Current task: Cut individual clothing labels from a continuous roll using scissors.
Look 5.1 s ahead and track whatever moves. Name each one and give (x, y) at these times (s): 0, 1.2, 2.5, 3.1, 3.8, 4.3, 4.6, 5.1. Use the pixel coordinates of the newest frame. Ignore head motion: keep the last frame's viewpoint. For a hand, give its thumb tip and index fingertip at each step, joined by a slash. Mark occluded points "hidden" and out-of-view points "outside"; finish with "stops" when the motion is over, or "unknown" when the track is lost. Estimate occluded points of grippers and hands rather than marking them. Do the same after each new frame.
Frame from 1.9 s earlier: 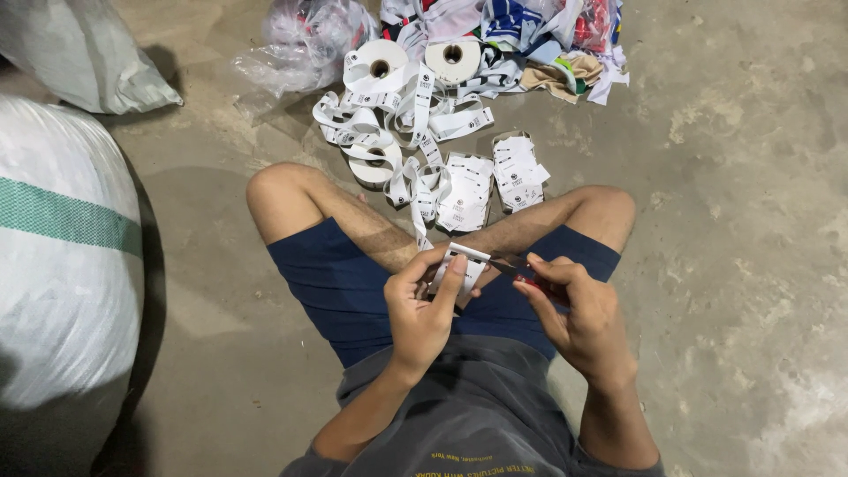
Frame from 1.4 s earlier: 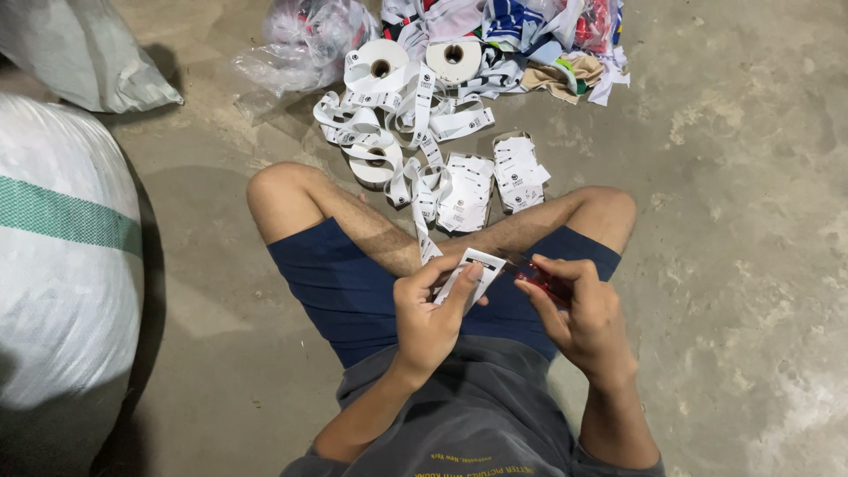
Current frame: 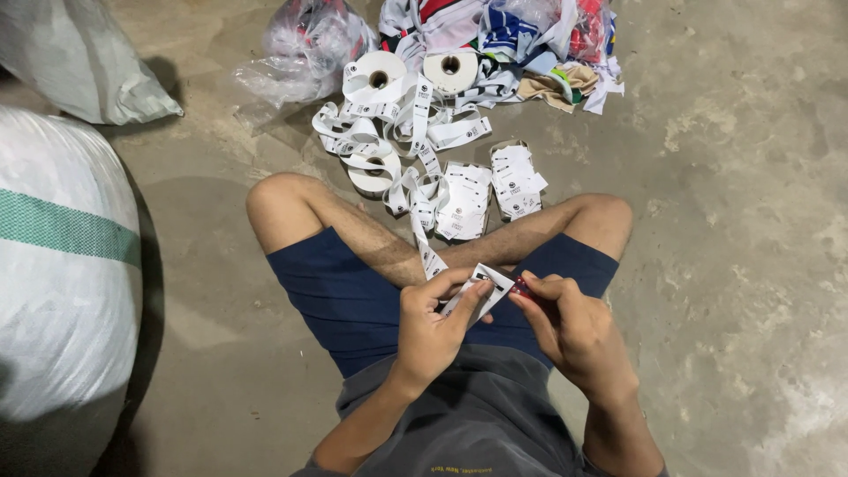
red thread snips: (518, 285) (555, 262) hidden hidden hidden hidden (547, 256) (545, 275)
long white label strip: (472, 289) (457, 274) (409, 268) (324, 262) (333, 302) (422, 275) (454, 275) (456, 254)
cut white clothing label: hidden (503, 256) (484, 175) stops
left hand: (489, 287)/(491, 273) (471, 271)/(469, 270) (411, 272)/(414, 266) (291, 280)/(293, 277) (286, 338)/(301, 348) (414, 280)/(422, 278) (444, 276)/(462, 282) (443, 257)/(436, 222)
right hand: (518, 302)/(533, 284) (526, 253)/(537, 263) (495, 195)/(511, 185) (446, 229)/(457, 218) (385, 236)/(391, 233) (466, 205)/(459, 223) (479, 278)/(529, 286) (472, 282)/(521, 302)

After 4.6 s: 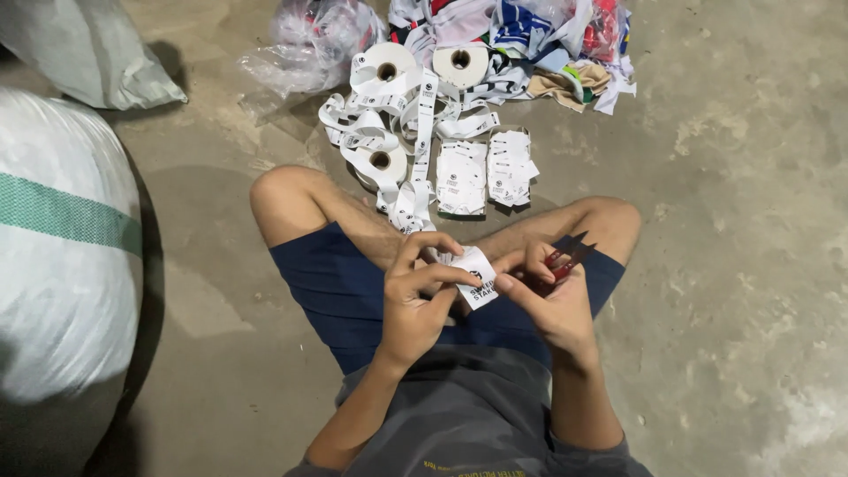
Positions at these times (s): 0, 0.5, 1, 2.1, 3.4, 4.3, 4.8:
red thread snips: (564, 258) (561, 278) (552, 289) (556, 286) (578, 296) (579, 293) (584, 283)
long white label strip: (469, 274) (472, 252) (456, 259) (472, 259) (477, 275) (478, 274) (481, 283)
left hand: (459, 275)/(478, 281) (459, 255)/(452, 219) (445, 248)/(416, 186) (482, 269)/(477, 236) (496, 276)/(498, 266) (488, 272)/(491, 266) (489, 272)/(494, 268)
right hand: (494, 278)/(544, 288) (486, 282)/(535, 304) (496, 305)/(539, 316) (492, 288)/(537, 309) (502, 277)/(544, 310) stops

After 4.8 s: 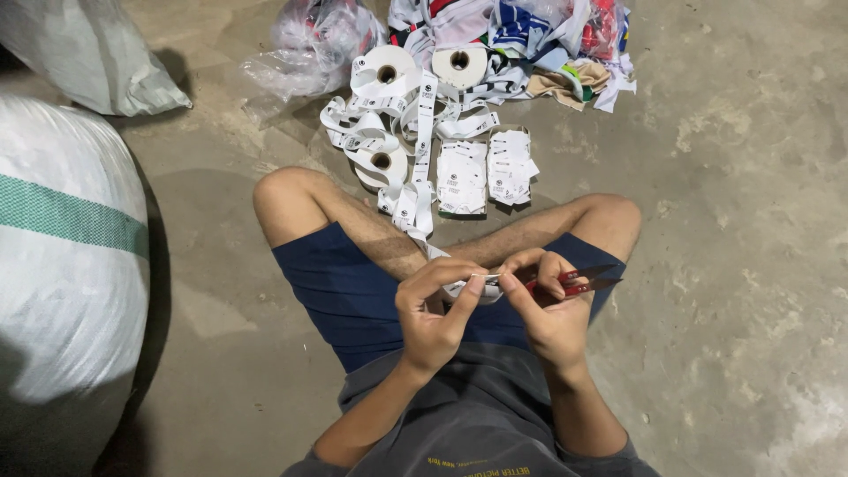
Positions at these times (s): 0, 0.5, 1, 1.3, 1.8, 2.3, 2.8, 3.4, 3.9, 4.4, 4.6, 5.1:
red thread snips: (580, 281) (584, 276) (515, 269) (514, 268) (514, 270) (515, 270) (513, 275) (513, 274) (513, 272) (545, 274) (559, 251) (554, 238)
long white label strip: (477, 282) (480, 279) (450, 269) (454, 271) (459, 274) (467, 278) (471, 279) (474, 279) (478, 281) (465, 281) (458, 255) (427, 257)
cut white clothing label: hidden hidden hidden hidden hidden hidden hidden hidden hidden (484, 285) (495, 259) (509, 169)
left hand: (484, 271)/(489, 267) (488, 270)/(491, 267) (451, 257)/(451, 251) (454, 262)/(456, 256) (462, 263)/(464, 257) (466, 268)/(470, 264) (475, 268)/(480, 262) (478, 269)/(482, 263) (485, 271)/(491, 264) (490, 274)/(483, 267) (468, 258)/(466, 258) (423, 260)/(426, 263)
right hand: (498, 273)/(541, 304) (506, 266)/(548, 301) (513, 276)/(508, 249) (513, 276)/(515, 247) (512, 276)/(515, 243) (511, 276)/(518, 252) (512, 276)/(517, 257) (512, 278)/(516, 259) (510, 278)/(515, 257) (506, 263)/(509, 268) (530, 236)/(536, 252) (515, 166)/(521, 169)

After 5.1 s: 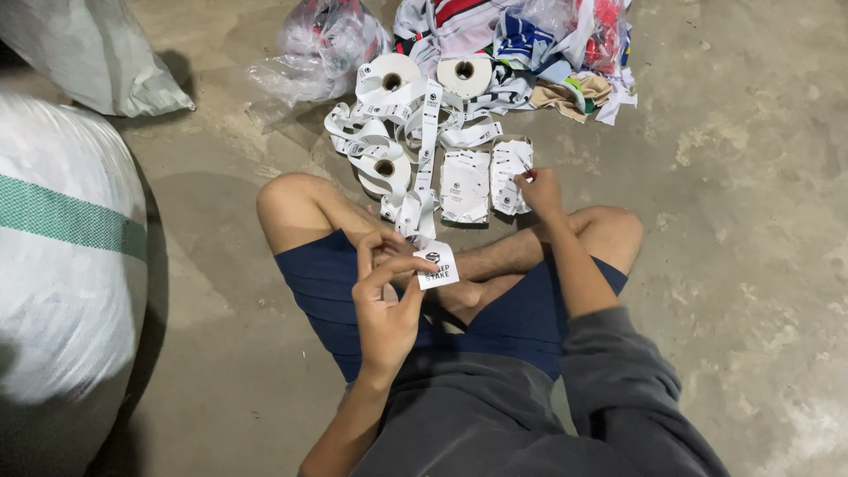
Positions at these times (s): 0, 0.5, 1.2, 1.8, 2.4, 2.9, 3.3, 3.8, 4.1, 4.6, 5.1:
red thread snips: (558, 246) (553, 234) (536, 325) (577, 301) (586, 303) (588, 302) (589, 304) (553, 275) (546, 280) (533, 284) (531, 283)
long white label strip: (433, 262) (482, 262) (459, 273) (488, 269) (488, 284) (484, 288) (484, 289) (468, 273) (464, 277) (467, 278) (474, 287)
left hand: (429, 266)/(432, 269) (478, 282)/(494, 285) (450, 272)/(447, 225) (503, 294)/(497, 253) (496, 284)/(497, 279) (498, 282)/(501, 274) (494, 282)/(498, 277) (480, 269)/(484, 264) (475, 270)/(476, 265) (474, 271)/(474, 263) (485, 277)/(483, 274)
right hand: (516, 173)/(522, 176) (527, 246)/(528, 267) (479, 328)/(528, 349) (501, 286)/(549, 317) (507, 278)/(550, 317) (507, 280)/(547, 318) (506, 281)/(547, 318) (569, 278)/(535, 280) (535, 287)/(547, 261) (527, 292)/(538, 271) (525, 291)/(532, 271)

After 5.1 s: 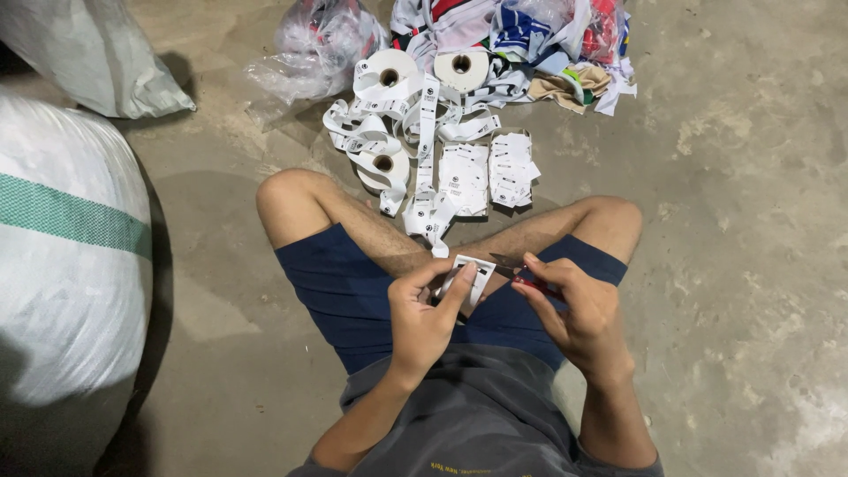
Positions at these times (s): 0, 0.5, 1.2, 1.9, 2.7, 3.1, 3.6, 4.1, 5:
red thread snips: (523, 273) (522, 276) (518, 277) (560, 275) (545, 296) (528, 273) (522, 274) (540, 267) (558, 241)
long white label strip: (466, 278) (474, 281) (479, 284) (476, 270) (480, 293) (452, 270) (463, 277) (463, 279) (458, 274)
left hand: (477, 268)/(475, 265) (481, 269)/(484, 265) (487, 275)/(488, 275) (482, 271)/(489, 257) (490, 312)/(489, 285) (461, 269)/(457, 261) (480, 274)/(471, 268) (481, 271)/(475, 266) (504, 275)/(498, 255)
right hand: (517, 281)/(524, 261) (520, 282)/(527, 266) (518, 283)/(524, 274) (522, 281)/(531, 260) (505, 301)/(504, 298) (527, 281)/(528, 242) (515, 283)/(522, 251) (536, 274)/(538, 250) (528, 238)/(524, 249)

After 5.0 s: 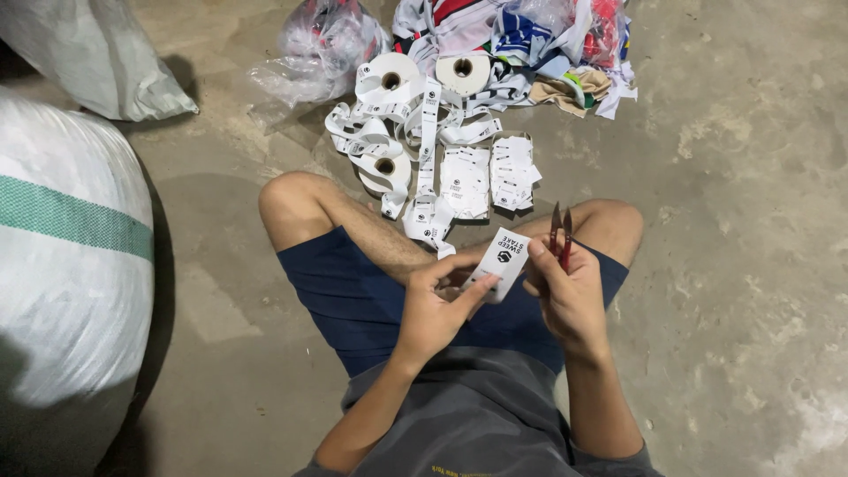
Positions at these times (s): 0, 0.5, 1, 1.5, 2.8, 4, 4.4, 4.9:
red thread snips: (560, 244) (582, 190) (514, 163) hidden (466, 202) (564, 282) (581, 269) (578, 270)
long white label strip: (461, 276) (431, 241) (411, 246) (411, 241) (414, 245) (484, 265) stops
cut white clothing label: (498, 265) (524, 211) (504, 178) (508, 174) (516, 176) stops
left hand: (507, 277)/(501, 257) (420, 237)/(422, 228) (387, 237)/(376, 219) (411, 252)/(397, 214) (415, 257)/(400, 220) (489, 278)/(485, 254) (494, 280)/(487, 261) (491, 280)/(478, 251)
right hand: (531, 241)/(527, 251) (556, 184)/(558, 197) (501, 169)/(505, 181) (523, 170)/(524, 175) (460, 206)/(461, 196) (508, 275)/(547, 302) (505, 273)/(554, 297) (500, 276)/(553, 298)

